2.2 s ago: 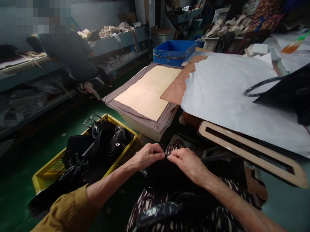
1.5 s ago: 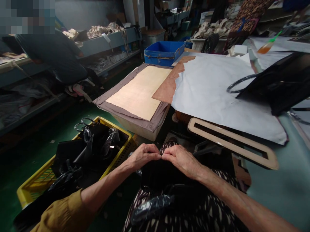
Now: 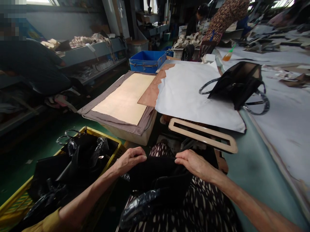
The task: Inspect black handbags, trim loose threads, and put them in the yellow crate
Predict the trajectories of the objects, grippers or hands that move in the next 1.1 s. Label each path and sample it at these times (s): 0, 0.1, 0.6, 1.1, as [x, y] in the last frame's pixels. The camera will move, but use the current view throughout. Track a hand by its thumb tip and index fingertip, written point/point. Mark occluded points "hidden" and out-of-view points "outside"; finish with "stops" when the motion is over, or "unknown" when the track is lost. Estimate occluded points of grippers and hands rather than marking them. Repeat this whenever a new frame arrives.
left hand: [146, 157]/[144, 163] [148, 160]/[145, 164] [149, 161]/[140, 170] [153, 161]/[140, 173]
right hand: [176, 159]/[184, 168] [176, 160]/[184, 169] [186, 162]/[190, 173] [185, 154]/[187, 161]

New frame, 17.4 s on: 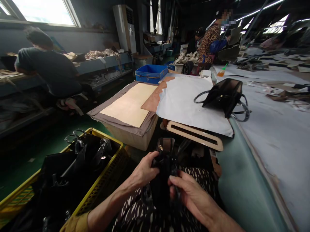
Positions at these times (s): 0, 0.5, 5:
black handbag with gold clasp: [165, 173] [167, 168] [179, 180]
left hand: [158, 170]/[163, 158] [150, 171]/[154, 158] unknown
right hand: [172, 176]/[171, 174] [194, 180]/[192, 178] [229, 198]/[217, 201]

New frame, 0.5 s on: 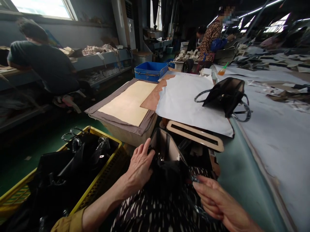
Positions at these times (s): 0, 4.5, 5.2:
black handbag with gold clasp: [167, 169] [180, 181] [175, 182]
right hand: [195, 182]/[193, 180] [232, 202]/[219, 204] [216, 188]/[210, 194]

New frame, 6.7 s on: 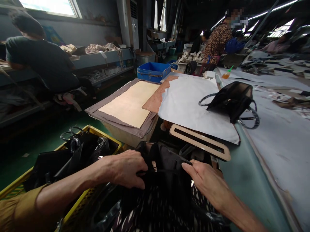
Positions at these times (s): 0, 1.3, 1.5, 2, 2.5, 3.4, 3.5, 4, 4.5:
black handbag with gold clasp: [164, 174] [163, 186] [164, 187] [167, 187] [173, 181] [176, 181] [176, 182] [176, 183] [177, 184]
left hand: [142, 185]/[136, 181] [162, 162]/[168, 159] [167, 168]/[170, 164] [167, 158]/[166, 160] [168, 160]/[166, 160] [171, 159]/[168, 160] [171, 158]/[169, 159] [171, 158]/[171, 160] [172, 159]/[172, 162]
right hand: [186, 166]/[193, 180] [193, 182]/[190, 188] [193, 182]/[190, 188] [194, 179]/[191, 181] [195, 174]/[193, 176] [196, 170]/[193, 176] [196, 170]/[193, 176] [191, 169]/[188, 171] [187, 167]/[185, 170]

